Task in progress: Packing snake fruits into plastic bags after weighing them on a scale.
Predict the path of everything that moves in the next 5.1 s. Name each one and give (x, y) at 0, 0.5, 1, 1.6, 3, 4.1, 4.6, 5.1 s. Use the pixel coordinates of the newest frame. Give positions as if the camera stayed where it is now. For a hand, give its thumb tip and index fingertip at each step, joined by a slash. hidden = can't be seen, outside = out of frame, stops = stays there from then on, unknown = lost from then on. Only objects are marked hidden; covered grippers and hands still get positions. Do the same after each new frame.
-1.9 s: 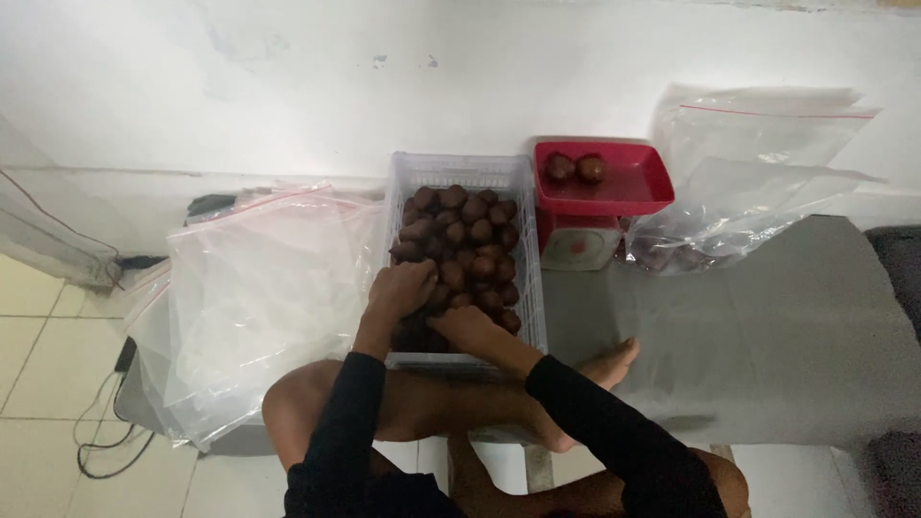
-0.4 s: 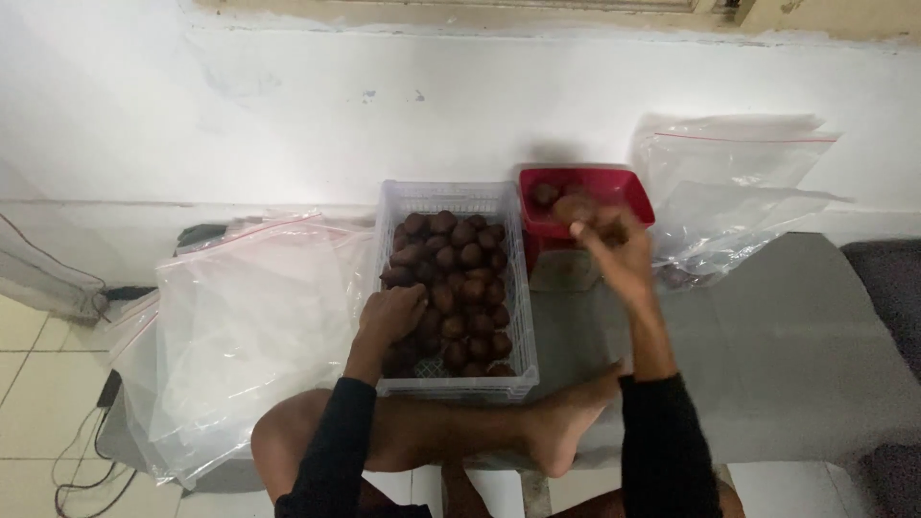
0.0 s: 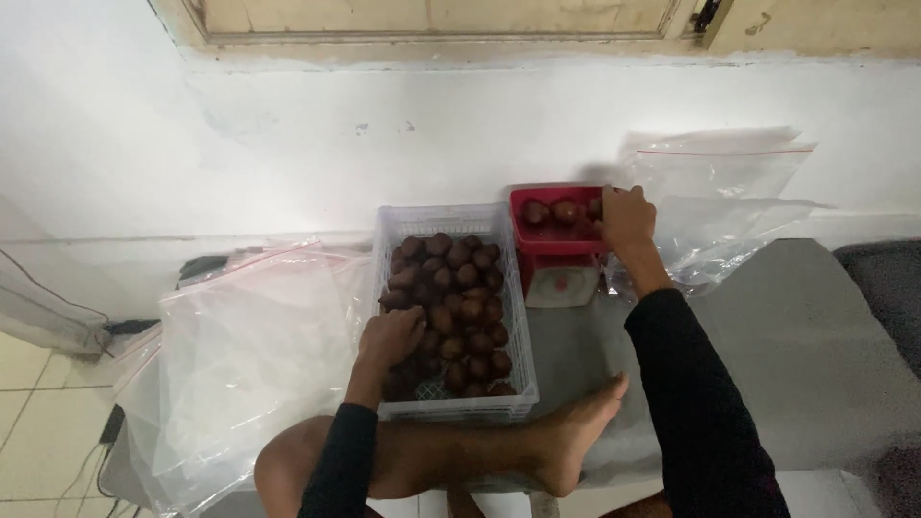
brown snake fruit: hidden hidden hidden hidden hidden (479, 315) (559, 214) (539, 225)
right hand: (597, 222)/(610, 203) (602, 225)/(614, 206) (599, 222)/(605, 198) (553, 210)/(555, 196) (404, 386)/(400, 369) (488, 302)/(479, 316) (538, 225)/(551, 203) (532, 231)/(549, 219)

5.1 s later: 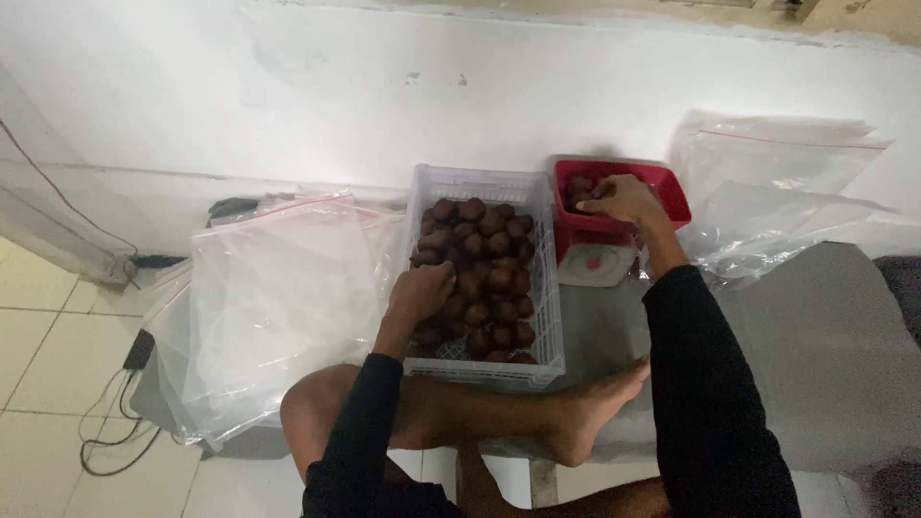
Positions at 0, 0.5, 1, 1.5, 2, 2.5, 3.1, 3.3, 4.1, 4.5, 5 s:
right hand: (575, 206)/(593, 196) (572, 205)/(587, 191) (490, 353)/(501, 352) (493, 339)/(499, 350) (486, 337)/(494, 350) (480, 359)/(475, 312) (618, 191)/(656, 189) (610, 204)/(650, 201) (524, 285)/(532, 277) (506, 342)/(516, 348) (515, 350)/(520, 351)

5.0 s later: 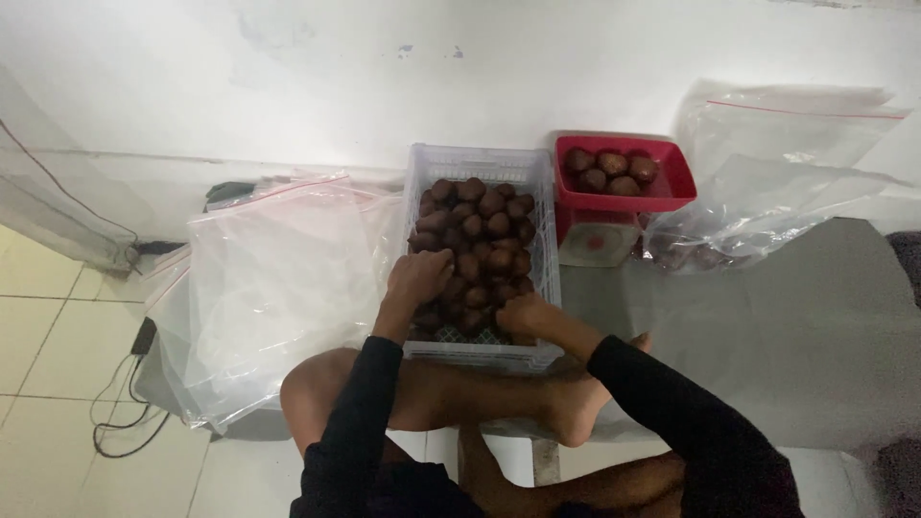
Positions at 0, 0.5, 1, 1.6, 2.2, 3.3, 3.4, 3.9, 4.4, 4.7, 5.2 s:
brown snake fruit: hidden (656, 165) (653, 187) (651, 190) (652, 191) (648, 189) (646, 192) hidden hidden hidden hidden
right hand: (514, 333)/(520, 334) (624, 180)/(644, 171) (650, 191)/(675, 181) (655, 192)/(672, 183) (652, 192)/(678, 182) (644, 190)/(657, 185) (635, 196)/(651, 182) (629, 190)/(648, 178) (617, 191)/(636, 182) (608, 179)/(619, 153) (612, 167)/(614, 150)

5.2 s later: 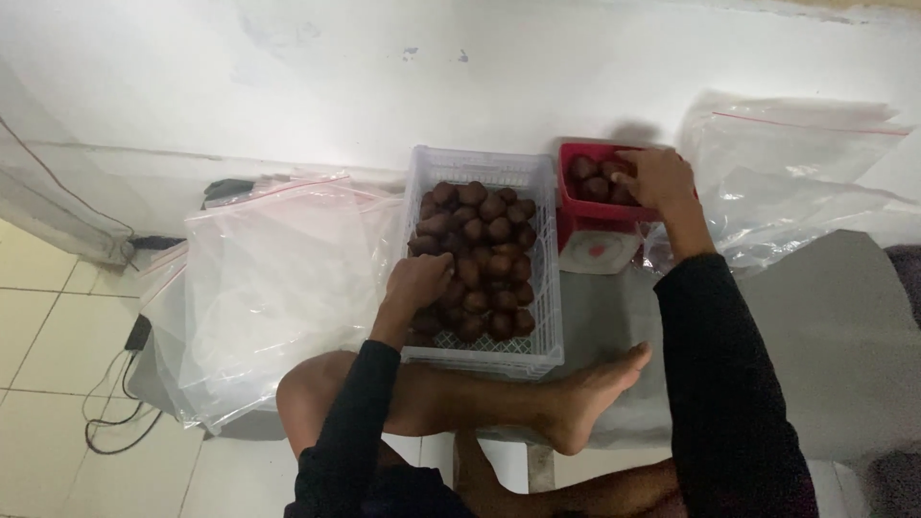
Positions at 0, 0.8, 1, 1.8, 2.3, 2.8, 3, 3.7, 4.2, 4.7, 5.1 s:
left hand: (447, 271)/(448, 267) (447, 271)/(446, 268) (446, 274)/(447, 269) (448, 271)/(448, 268) (449, 270)/(449, 269) (448, 271)/(448, 266) (448, 271)/(449, 266) (449, 270)/(447, 266) (439, 241)/(434, 238) (330, 281)/(301, 269) (294, 250)/(290, 239)
right hand: (616, 174)/(618, 157) (624, 169)/(633, 157) (636, 174)/(644, 168) (622, 171)/(627, 158) (651, 177)/(651, 176) (647, 177)/(646, 167) (645, 176)/(648, 170) (493, 294)/(498, 275) (495, 292)/(505, 279) (500, 292)/(511, 283) (500, 289)/(513, 283)

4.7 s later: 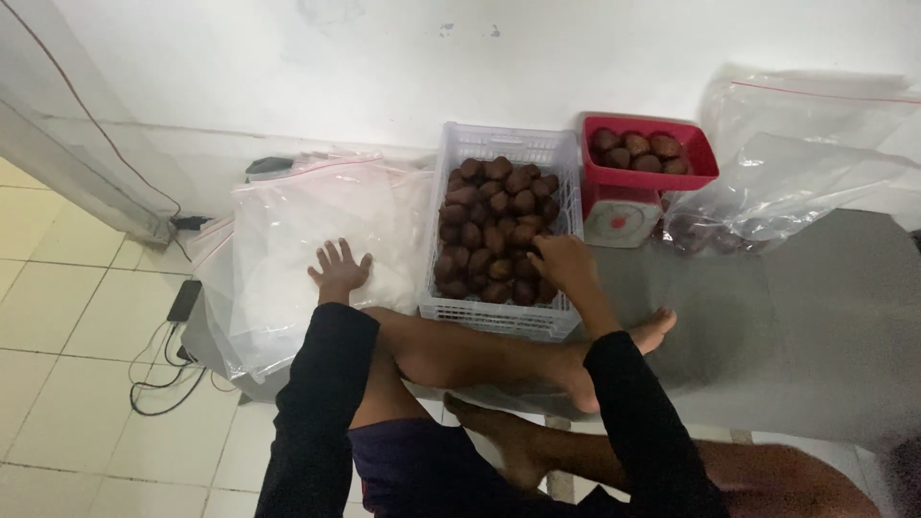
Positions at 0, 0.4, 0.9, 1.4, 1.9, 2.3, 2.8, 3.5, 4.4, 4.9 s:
clear zip plastic bag: (322, 266) (321, 263) (442, 181) (493, 219) (536, 186) (550, 195) (557, 195) (532, 216) (516, 203) (523, 212)
left hand: (369, 251)/(341, 240) (340, 217)/(335, 209) (424, 156)/(442, 131) (439, 236)/(467, 235) (425, 166)/(449, 142) (557, 298)/(534, 256) (504, 292)/(512, 249) (463, 269)/(449, 255) (423, 222)/(416, 211) (451, 259)/(436, 253)
right hand: (530, 258)/(541, 250) (530, 254)/(542, 250) (520, 230)/(564, 178) (658, 219)/(582, 216) (572, 236)/(574, 234) (597, 233)/(588, 252) (590, 239)/(583, 267) (583, 260)/(599, 247) (572, 253)/(575, 232) (571, 252)/(576, 243)

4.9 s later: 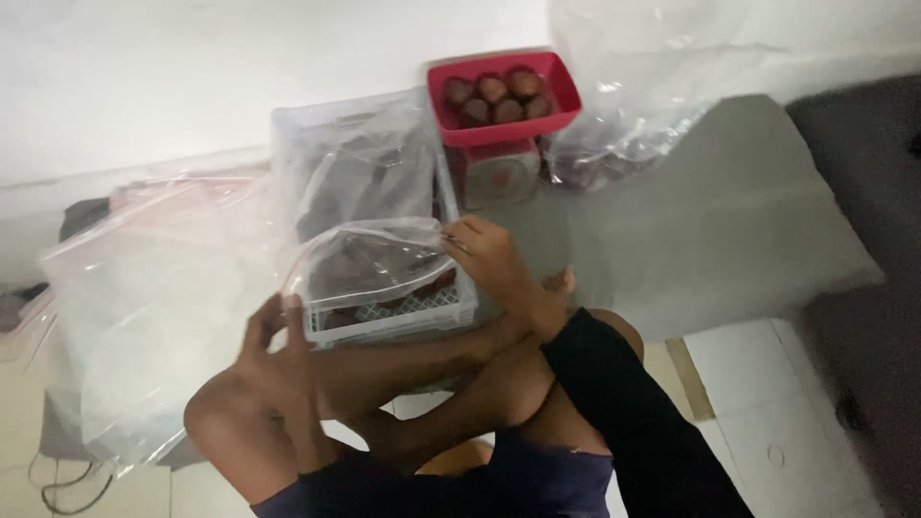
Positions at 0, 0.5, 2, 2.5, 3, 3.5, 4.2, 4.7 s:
clear zip plastic bag: (367, 216) (369, 220) (369, 235) (370, 245) (376, 270) (368, 234) stops
left hand: (294, 298)/(276, 295) (304, 297)/(297, 294) (273, 292)/(287, 302) (298, 320)/(318, 334) (301, 344)/(313, 326) (338, 345)/(284, 291) (319, 318)/(295, 295) (296, 315)/(283, 296)
right hand: (439, 243)/(442, 231) (450, 229)/(447, 217) (475, 219)/(475, 230) (467, 233)/(462, 218) (445, 263)/(458, 263) (448, 250)/(448, 216) (441, 291)/(448, 208) (459, 248)/(485, 236)

